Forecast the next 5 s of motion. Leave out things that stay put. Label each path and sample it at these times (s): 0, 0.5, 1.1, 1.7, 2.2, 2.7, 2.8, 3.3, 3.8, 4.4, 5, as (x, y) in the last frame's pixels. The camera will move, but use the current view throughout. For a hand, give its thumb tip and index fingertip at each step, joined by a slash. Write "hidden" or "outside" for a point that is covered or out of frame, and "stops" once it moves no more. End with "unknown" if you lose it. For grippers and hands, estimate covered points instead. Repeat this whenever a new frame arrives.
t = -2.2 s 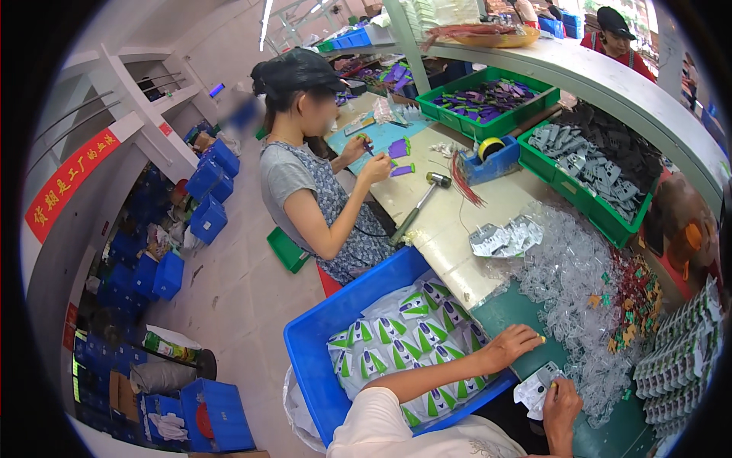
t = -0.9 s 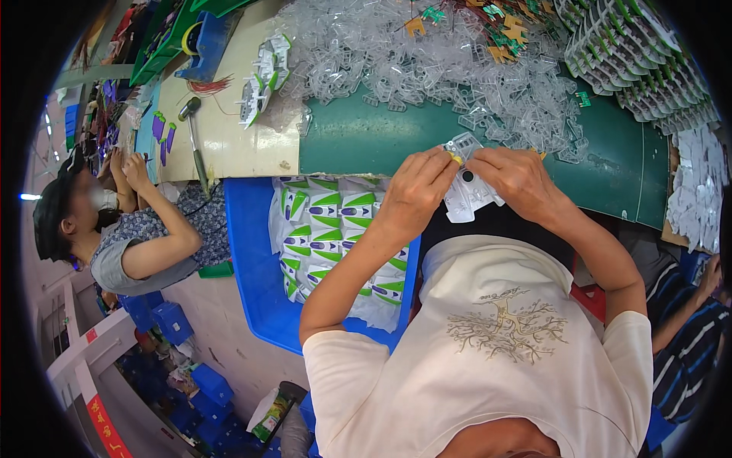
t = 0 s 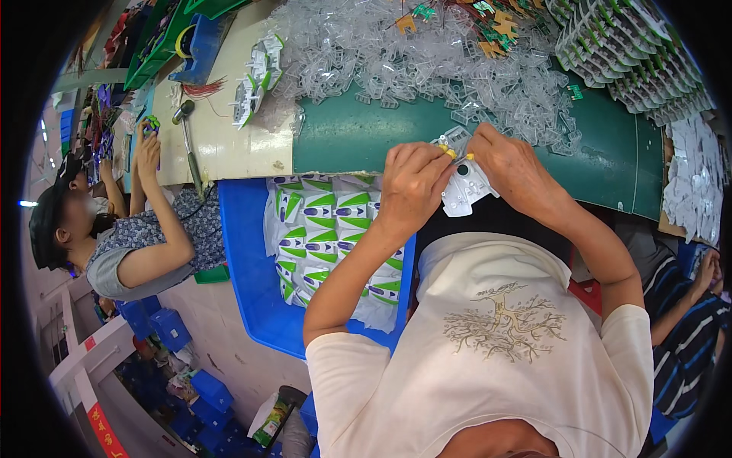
small circuit board with red wires: hidden hidden hidden hidden hidden hidden hidden hidden outside (500, 126) (480, 136)
left hand: (450, 170)/(450, 157) (448, 167)/(447, 134) (450, 171)/(463, 126) (439, 167)/(436, 125) (440, 144)/(433, 115) (453, 143)/(450, 123) (453, 143)/(450, 124) (458, 142)/(455, 131) (450, 138)/(446, 125) (474, 127)/(474, 116) (473, 145)/(467, 123)
right hand: (481, 158)/(480, 153) (489, 172)/(483, 156) (494, 193)/(483, 179) (500, 178)/(502, 164) unknown

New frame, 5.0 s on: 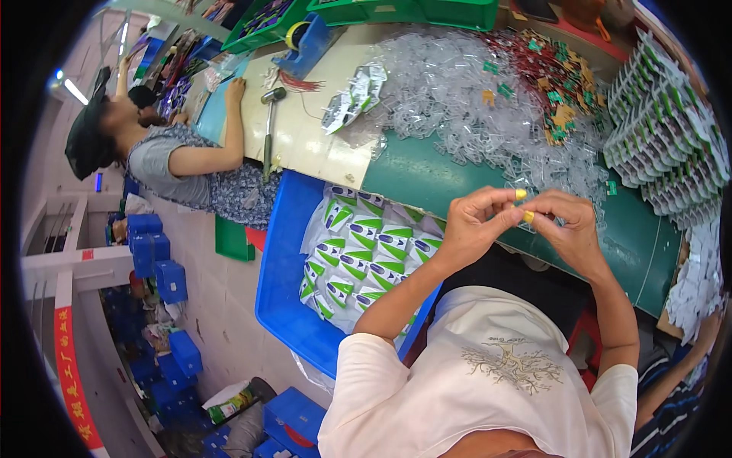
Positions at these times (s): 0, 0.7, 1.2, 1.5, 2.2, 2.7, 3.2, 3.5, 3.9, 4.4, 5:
white and green plastic toy shell: (336, 113) (339, 111) (484, 221) (482, 222) (488, 227) (490, 229) (491, 234) (492, 233) (493, 232) (495, 234) (542, 212)
small circuit board with red wires: (523, 210) hidden hidden hidden hidden hidden hidden hidden hidden (485, 250) (540, 237)
small clear plastic insert: hidden hidden hidden hidden (424, 174) (435, 177) (486, 205) (491, 203) (494, 203) hidden hidden
left hand: (515, 215)/(516, 196) (332, 132)/(328, 117) (475, 248)/(477, 240) (481, 250)/(479, 236) (425, 181)/(423, 156) (436, 194)/(431, 183) (472, 226)/(485, 215) (481, 228)/(487, 214) (483, 228)/(503, 199) (480, 229)/(496, 195) (463, 203)/(465, 182)
right hand: (530, 217)/(525, 210) (539, 200)/(540, 198) (515, 231)/(516, 223) (496, 229)/(497, 221) (510, 234)/(504, 224) (512, 233)/(503, 222) (510, 230)/(502, 219) (510, 224)/(512, 216) (514, 242)/(515, 227) (508, 264)/(501, 252) (584, 235)/(588, 222)

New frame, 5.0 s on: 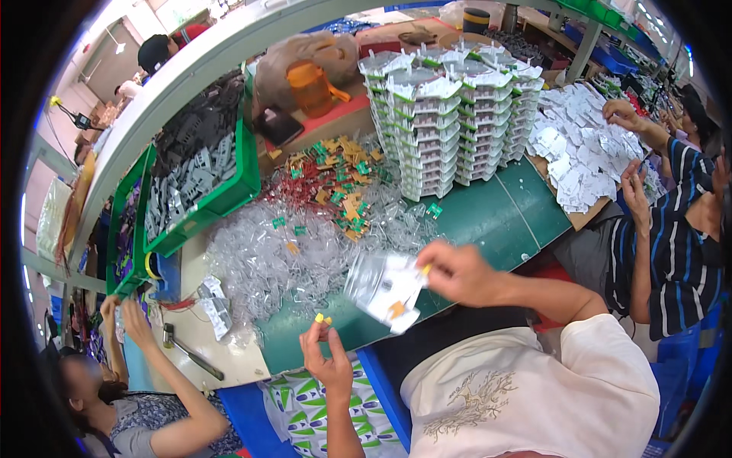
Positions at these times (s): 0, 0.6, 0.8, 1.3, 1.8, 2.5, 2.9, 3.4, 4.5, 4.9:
white and green plastic toy shell: (387, 290) (513, 59) (505, 60) hidden hidden hidden hidden hidden hidden hidden
white and green plastic toy shell: (217, 316) (217, 316) (217, 316) (217, 316) (217, 316) (217, 316) (217, 316) (217, 316) (217, 316) (269, 326)
small circuit board with red wires: hidden hidden hidden hidden hidden (284, 186) (335, 243) (356, 295) hidden hidden
left hand: (334, 332)/(321, 318) (353, 318)/(345, 306) (353, 319)/(346, 309) (358, 312)/(351, 303) (361, 310)/(356, 307) (354, 315)/(352, 311) (344, 308)/(335, 297) (343, 308)/(337, 298) (232, 331)/(218, 324) (294, 343)/(283, 331)
right hand: (429, 272)/(421, 262) (537, 62)/(534, 58) (533, 60)/(530, 56) (426, 188)/(415, 179) (321, 195)/(323, 190) (288, 184)/(292, 193) (341, 239)/(344, 238) (374, 288)/(361, 287) (356, 289)/(354, 288) (366, 288)/(368, 287)

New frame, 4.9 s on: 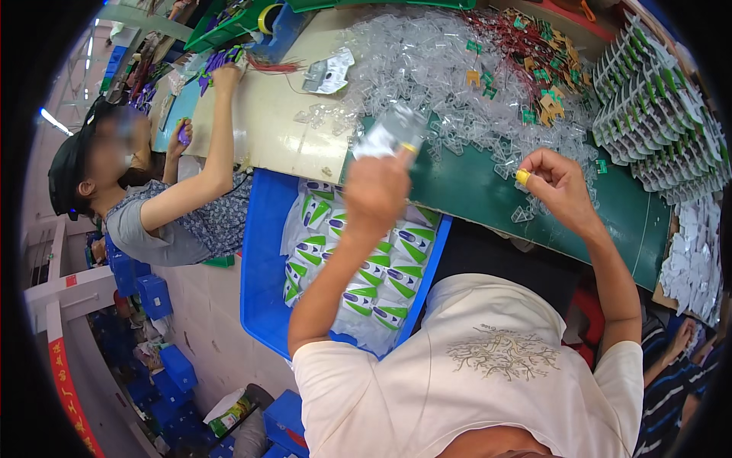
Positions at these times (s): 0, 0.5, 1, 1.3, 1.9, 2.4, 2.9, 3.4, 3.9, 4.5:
white and green plastic toy shell: (391, 134) (477, 207) (475, 210) (478, 213) (481, 215) (484, 217) stops
small circuit board with red wires: hidden hidden hidden hidden hidden hidden hidden (494, 204) (497, 207) (485, 233)
small clear plastic insert: hidden hidden hidden (427, 151) (456, 185) (478, 187) (482, 190) hidden hidden hidden
left hand: (401, 170)/(406, 150) (478, 257)/(488, 221) (433, 169)/(438, 153) (419, 160)/(425, 139) (442, 206)/(449, 189) (468, 214)/(477, 201) (470, 211)/(471, 174) (470, 213)/(480, 177) (471, 214)/(492, 183) (472, 214)/(488, 173)
right hand: (521, 177)/(523, 178) (512, 203)/(512, 196) (498, 218)/(493, 210) (502, 219)/(491, 208) (504, 214)/(490, 202) (498, 209)/(494, 202) (502, 229)/(503, 208) (506, 211)/(506, 204) (509, 218)/(512, 215) (500, 244)/(492, 233)

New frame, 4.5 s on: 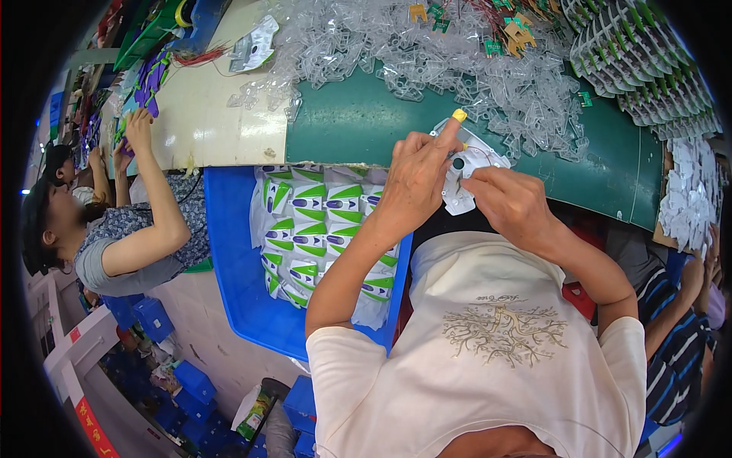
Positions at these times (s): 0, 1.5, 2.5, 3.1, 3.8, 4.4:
small circuit board with red wires: hidden hidden outside (543, 111) (495, 108) hidden
left hand: (444, 166)/(455, 116) (454, 144)/(451, 124) (450, 144)/(449, 133) (457, 94)/(447, 61) (486, 116)/(477, 93) (342, 61)/(331, 35)

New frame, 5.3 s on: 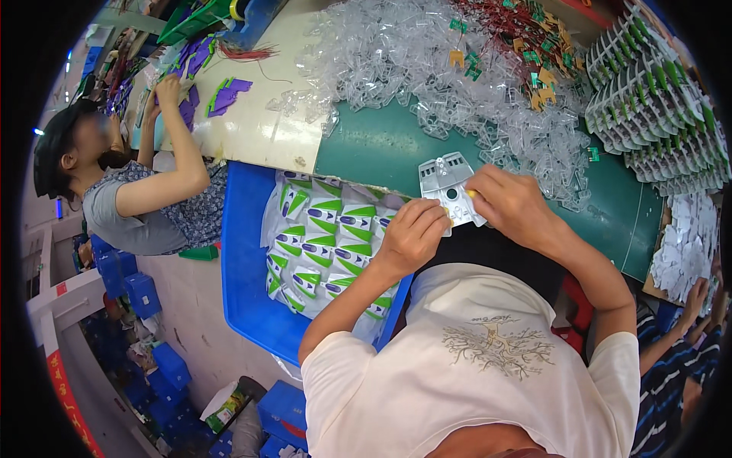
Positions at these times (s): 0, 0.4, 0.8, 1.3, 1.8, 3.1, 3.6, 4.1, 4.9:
white and green plastic toy shell: (451, 191) (451, 201) (449, 198) (457, 207) (465, 211) stops
small circuit board with red wires: hidden hidden hidden hidden hidden hidden (481, 202) (473, 209) (461, 222)
small clear plastic insert: hidden hidden hidden (367, 123) (380, 146) (466, 184) hidden hidden hidden
bunch of clear plastic inserts: (297, 104) (297, 104) (329, 120) (416, 157) stops
left hand: (437, 226)/(447, 221) (362, 160)/(368, 148) (308, 123)/(308, 104) (387, 163)/(386, 149) (374, 162)/(377, 137) (456, 209)/(461, 191) (455, 207)/(469, 177) (455, 206)/(470, 175) (454, 204)/(472, 167)
right hand: (480, 197)/(478, 189) (477, 202)/(470, 194) (476, 199)/(467, 190) (484, 207)/(471, 195) (488, 214)/(478, 203) (486, 214)/(494, 202) (492, 214)/(495, 205) (491, 212)/(493, 209) (500, 235)/(492, 222)

